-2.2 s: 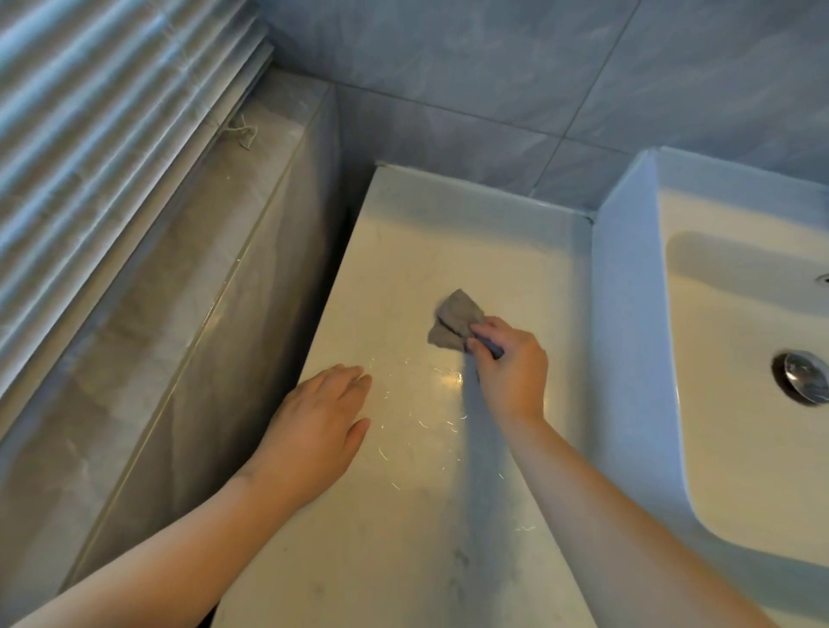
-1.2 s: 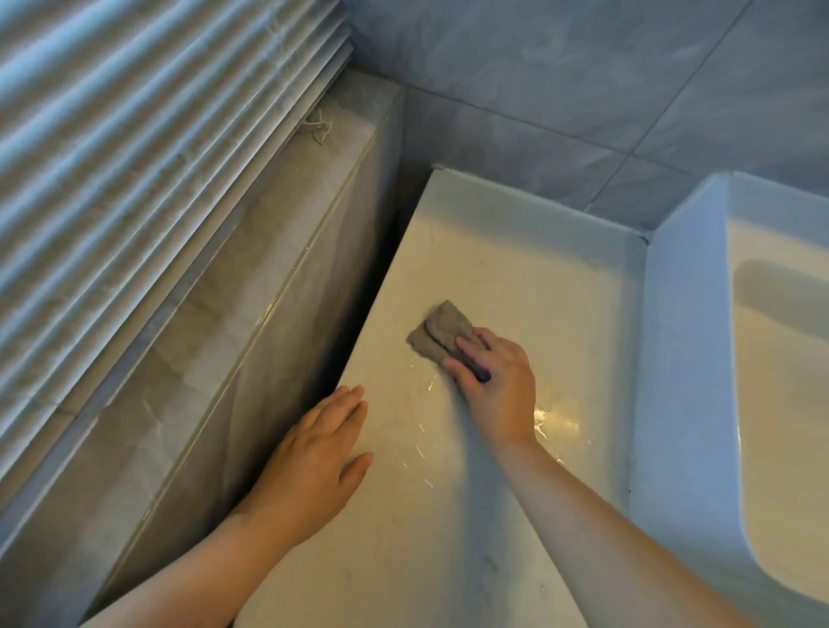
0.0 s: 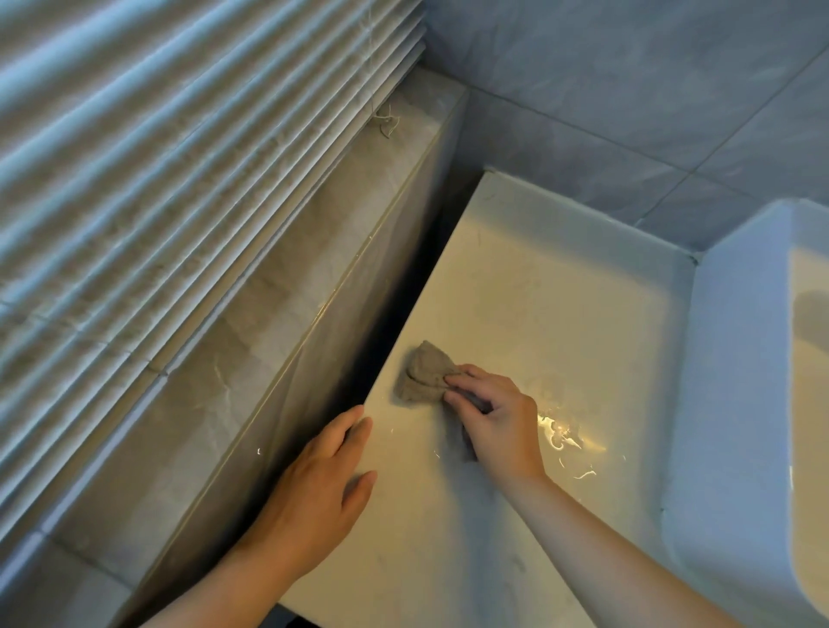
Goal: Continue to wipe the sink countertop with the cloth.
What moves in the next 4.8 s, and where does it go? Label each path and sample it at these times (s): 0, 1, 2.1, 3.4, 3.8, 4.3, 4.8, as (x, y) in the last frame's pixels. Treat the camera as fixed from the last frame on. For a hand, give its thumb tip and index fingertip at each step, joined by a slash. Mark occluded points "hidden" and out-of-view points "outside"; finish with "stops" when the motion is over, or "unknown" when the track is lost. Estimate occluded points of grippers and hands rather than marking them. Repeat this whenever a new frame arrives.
gray cloth: (429, 377) (376, 434) (532, 367) (551, 441) (627, 435) (552, 485) (635, 527)
left hand: (378, 465)/(371, 405) (346, 490)/(348, 438) (409, 491)/(418, 427) (468, 507)/(464, 446) (475, 517)/(472, 440) (470, 521)/(469, 442) (480, 545)/(471, 443)
right hand: (450, 395)/(445, 375) (402, 443)/(391, 430) (547, 383)/(545, 364) (568, 470)/(566, 452) (640, 470)/(639, 449) (565, 522)/(565, 498) (644, 569)/(643, 546)

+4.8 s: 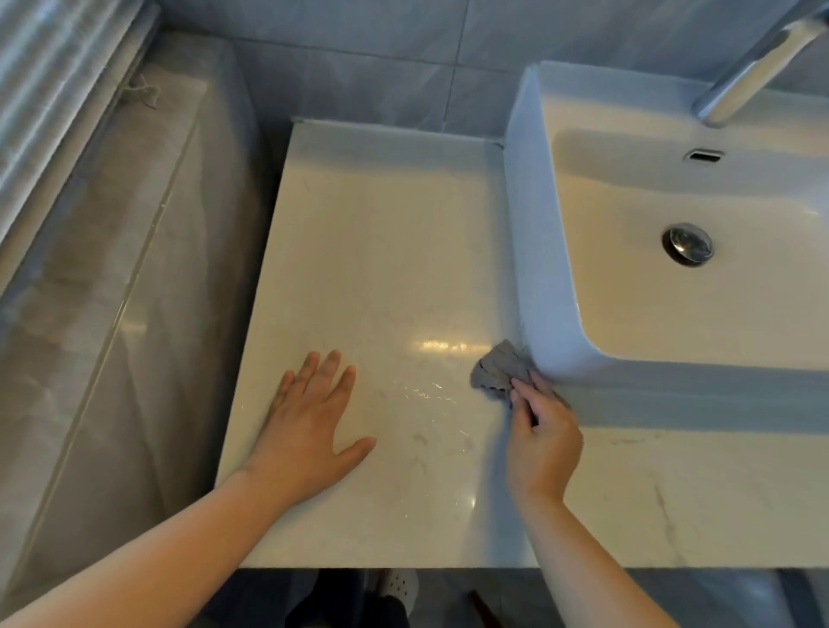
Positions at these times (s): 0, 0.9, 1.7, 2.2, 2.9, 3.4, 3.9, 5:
gray cloth: (503, 370) (513, 392) (537, 452) (407, 555) (424, 383) (336, 551) (430, 358) (342, 378)
left hand: (373, 435)/(349, 362) (370, 534)/(347, 447) (363, 540)/(345, 450) (318, 537)/(300, 474) (274, 580)/(261, 483) (260, 590)/(261, 484) (264, 595)/(255, 483) (236, 568)/(225, 494)
right hand: (517, 398)/(512, 382) (526, 421)/(524, 402) (548, 485)/(551, 465) (436, 570)/(424, 557) (441, 401)/(434, 385) (365, 570)/(348, 558) (448, 376)/(445, 363) (365, 390)/(357, 377)

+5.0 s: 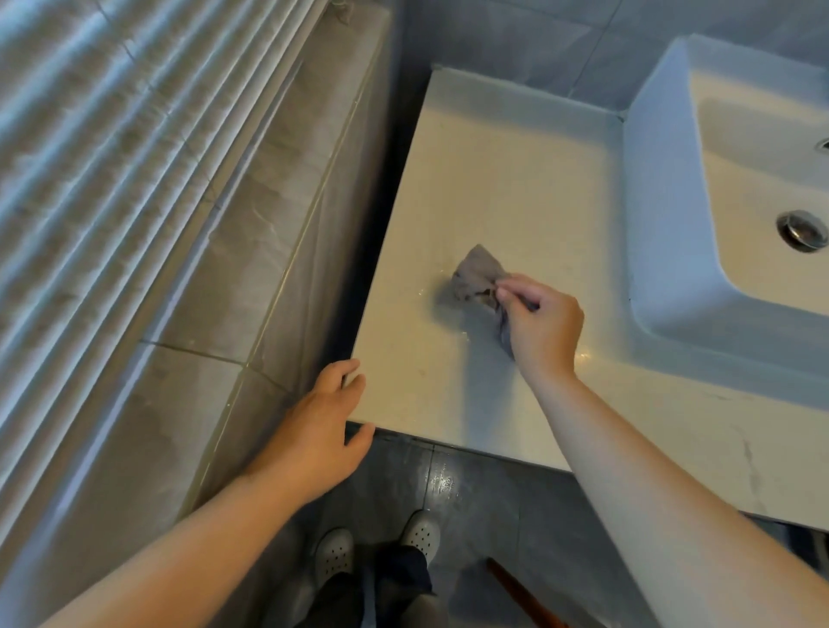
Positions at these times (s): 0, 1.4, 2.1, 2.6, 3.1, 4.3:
gray cloth: (481, 281) (375, 264) (376, 429) (508, 360) (510, 340) (599, 335)
left hand: (375, 419)/(365, 362) (328, 466)/(306, 420) (331, 461)/(310, 414) (409, 413)/(395, 362) (432, 406)/(424, 358) (438, 425)/(426, 356)
right hand: (501, 295)/(495, 282) (398, 268)/(389, 263) (410, 431)/(392, 423) (507, 379)/(532, 346) (516, 369)/(526, 341) (597, 360)/(610, 340)

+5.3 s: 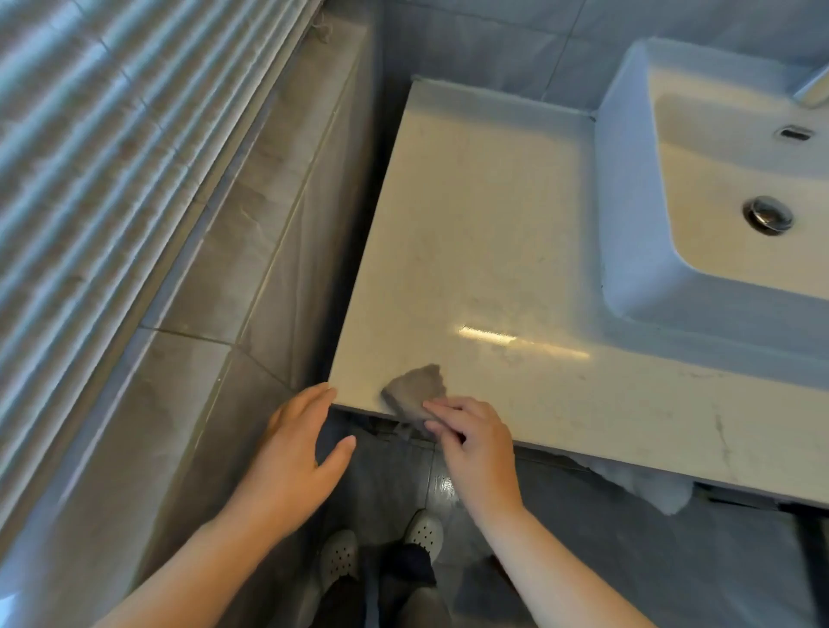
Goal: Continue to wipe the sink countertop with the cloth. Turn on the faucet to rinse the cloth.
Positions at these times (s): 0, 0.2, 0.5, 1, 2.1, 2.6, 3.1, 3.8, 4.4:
gray cloth: (417, 395) (428, 421) (528, 431) outside outside outside outside outside (827, 171)
left hand: (353, 432)/(335, 376) (348, 440)/(331, 383) (398, 440)/(390, 382) outside/(816, 237) outside outside outside outside (814, 137)/(784, 125)
right hand: (429, 423)/(422, 400) (446, 447)/(437, 424) (546, 452)/(544, 423) outside outside outside outside outside outside

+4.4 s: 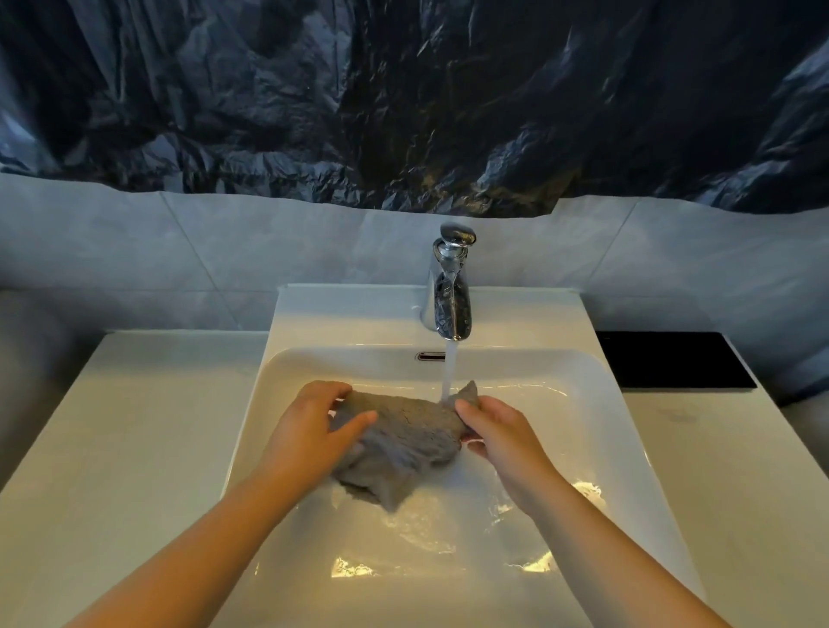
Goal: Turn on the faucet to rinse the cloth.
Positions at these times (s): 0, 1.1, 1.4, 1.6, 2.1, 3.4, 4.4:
gray cloth: (399, 440) (420, 443) (425, 445) (427, 452) (434, 430) (428, 433) (416, 426)
left hand: (371, 410)/(358, 391) (420, 394)/(426, 402) (430, 393)/(427, 398) (447, 400)/(447, 396) (338, 359)/(351, 369) (417, 377)/(434, 405) (416, 355)/(409, 373)
right hand: (459, 401)/(445, 408) (442, 381)/(439, 389) (461, 381)/(457, 391) (453, 376)/(445, 384) (533, 370)/(522, 378) (479, 366)/(464, 383) (440, 414)/(420, 430)

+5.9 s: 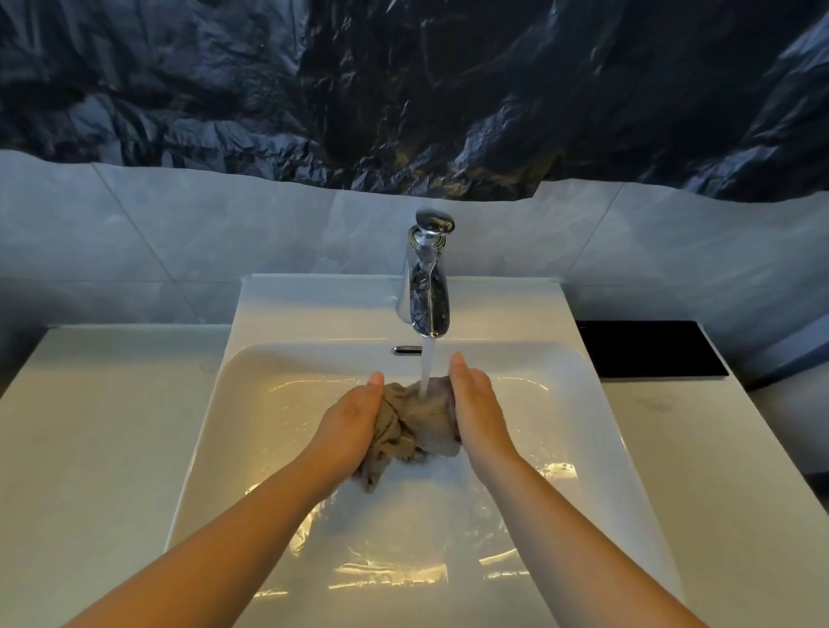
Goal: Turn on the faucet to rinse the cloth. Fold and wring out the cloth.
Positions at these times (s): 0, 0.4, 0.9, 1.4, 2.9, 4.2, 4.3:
gray cloth: (411, 423) (406, 436) (424, 412) (415, 433) (419, 445) (381, 508) (384, 490)
left hand: (381, 365)/(403, 406) (365, 372)/(369, 411) (377, 369)/(399, 419) (398, 363)/(432, 397) (399, 409)/(393, 434) (376, 440)/(418, 432) (379, 439)/(419, 427)
right hand: (449, 356)/(440, 376) (441, 384)/(422, 401) (473, 363)/(458, 363) (429, 368)/(416, 393) (472, 347)/(473, 321) (424, 452)/(405, 416) (414, 459)/(397, 448)

